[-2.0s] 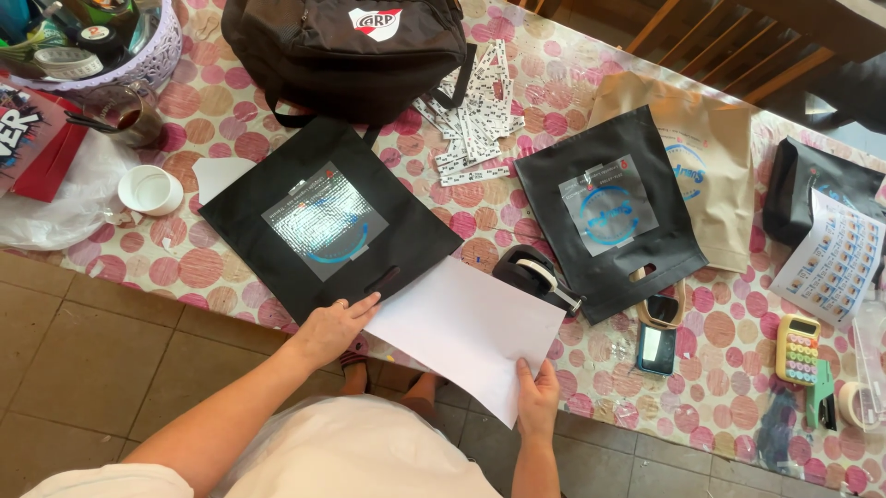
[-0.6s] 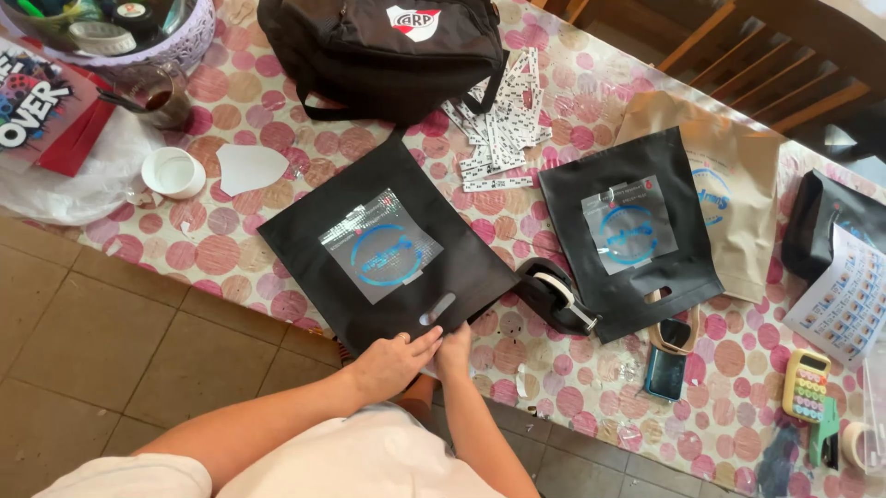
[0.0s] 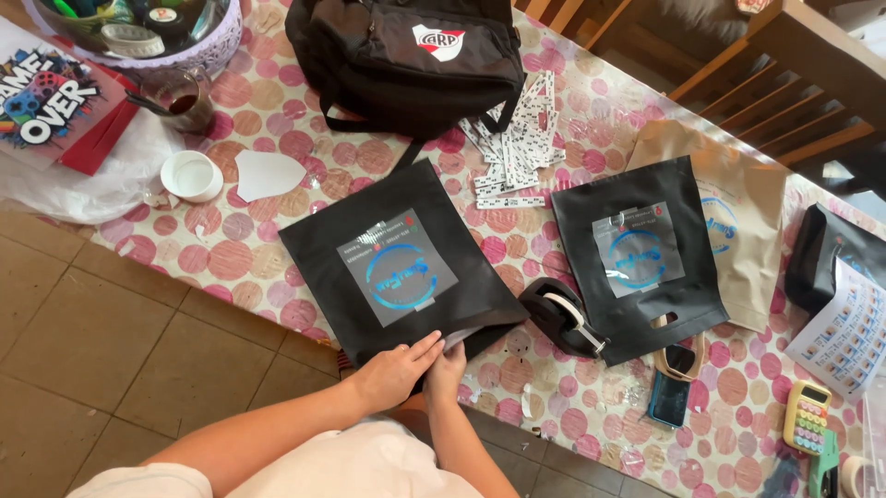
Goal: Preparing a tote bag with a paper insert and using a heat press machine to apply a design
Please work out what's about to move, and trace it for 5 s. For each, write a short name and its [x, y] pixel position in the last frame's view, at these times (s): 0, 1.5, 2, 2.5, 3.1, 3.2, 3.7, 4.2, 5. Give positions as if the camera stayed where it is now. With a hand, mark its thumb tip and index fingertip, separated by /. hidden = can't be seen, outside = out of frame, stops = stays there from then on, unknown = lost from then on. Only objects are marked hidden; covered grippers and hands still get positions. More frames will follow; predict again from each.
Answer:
black tote bag with blue logo transfer: [403, 266] [232, 326] outside outside outside outside outside outside outside
left hand: [405, 367]/[440, 342] [158, 392]/[136, 366] outside outside outside outside outside outside outside
right hand: [436, 337]/[439, 334] [346, 255]/[342, 244] outside outside outside outside outside outside outside

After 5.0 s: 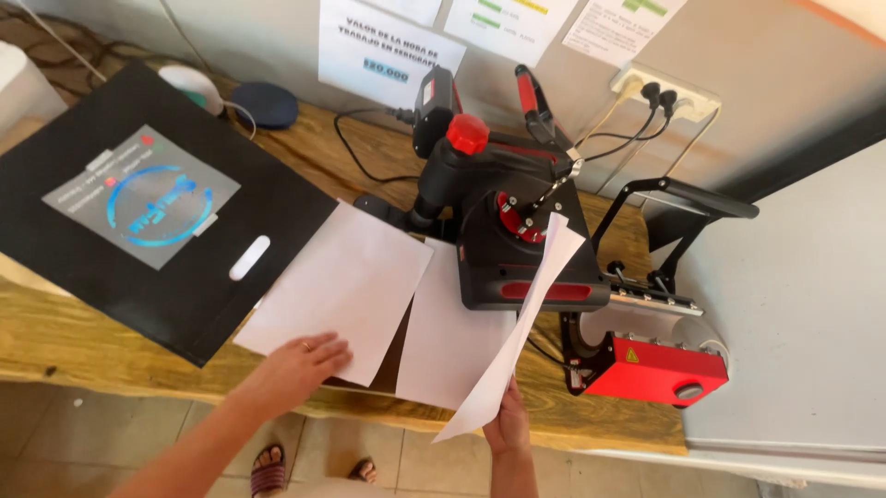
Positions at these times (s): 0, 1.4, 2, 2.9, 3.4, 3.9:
black tote bag with blue logo transfer: [159, 210] [159, 210] [159, 210] [255, 248] [351, 328] [381, 338]
pair of white paper sheets: [515, 332] [524, 331] [536, 333] [540, 337] [539, 342] [593, 366]
white paper sheet: [339, 288] [350, 306] [355, 320] [355, 320] hidden hidden
left hand: [322, 373]/[352, 354] [365, 383]/[386, 364] [164, 303]/[111, 308] [198, 327]/[199, 310] [264, 361]/[272, 339] [300, 364]/[306, 346]
right hand: [492, 385]/[497, 362] [485, 385]/[492, 372] [506, 377]/[500, 366] [511, 376]/[499, 363] [510, 374]/[501, 363] [535, 385]/[529, 377]

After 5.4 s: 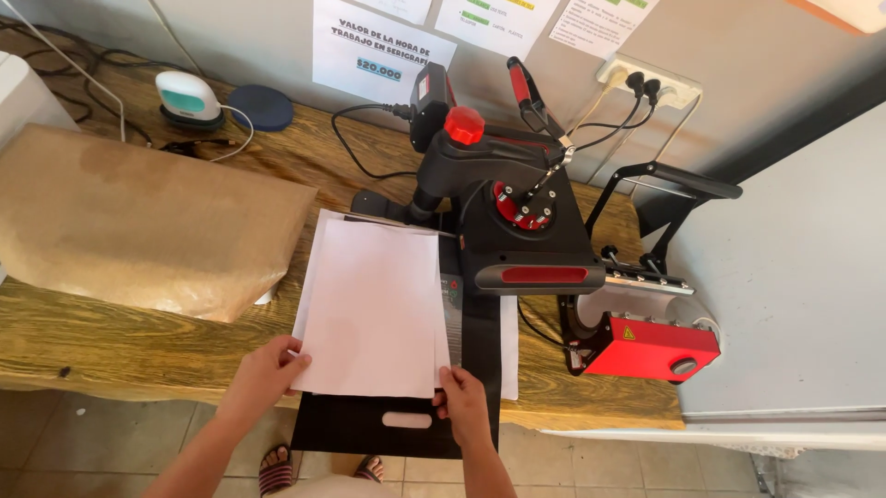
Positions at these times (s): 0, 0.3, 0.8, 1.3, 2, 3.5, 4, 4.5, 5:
pair of white paper sheets: [374, 307] [386, 314] [399, 311] [399, 307] [400, 305] [485, 321] stops
brown protective sheet: [150, 224] [150, 224] [150, 224] [150, 224] [150, 224] [145, 176] [303, 304] [345, 297] [395, 313]
left hand: [307, 359]/[306, 354] [294, 353]/[294, 352] [286, 348]/[286, 343] [288, 346]/[285, 339] [283, 342]/[280, 332] [16, 279]/[102, 242] [206, 267]/[217, 230] [264, 238]/[277, 211] [323, 282]/[309, 237]
right hand: [443, 369]/[435, 379] [476, 381]/[472, 378] [510, 390]/[509, 386] [510, 388]/[511, 383] [513, 383]/[515, 378] [302, 217]/[306, 162] [428, 340]/[452, 322] [471, 359]/[470, 347] [507, 369]/[511, 360]

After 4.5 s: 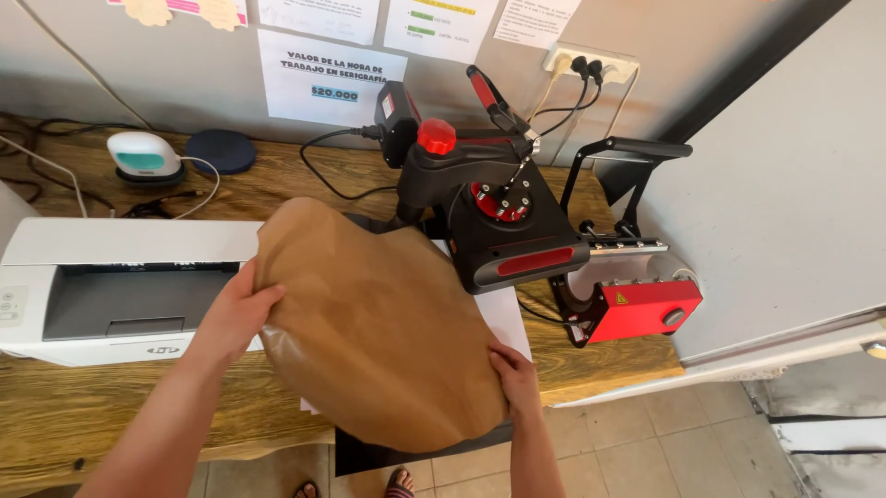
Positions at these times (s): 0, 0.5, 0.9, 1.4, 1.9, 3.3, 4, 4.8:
brown protective sheet: [377, 325] [417, 332] [409, 332] [410, 335] [395, 421] stops
black and red swing-away heat press: [505, 210] [505, 210] [505, 210] [502, 212] [479, 274] [431, 292] stops
left hand: [281, 284]/[285, 256] [343, 314]/[317, 273] [320, 339]/[318, 324] [316, 344]/[304, 326] [397, 349]/[391, 331] [363, 309]/[341, 275] [363, 310]/[338, 282] outside
right hand: [492, 355]/[489, 345] [526, 357]/[527, 348] [522, 359]/[528, 345] [516, 249]/[524, 240] [475, 288]/[468, 276] [491, 397]/[486, 370] [501, 214]/[503, 192] unknown

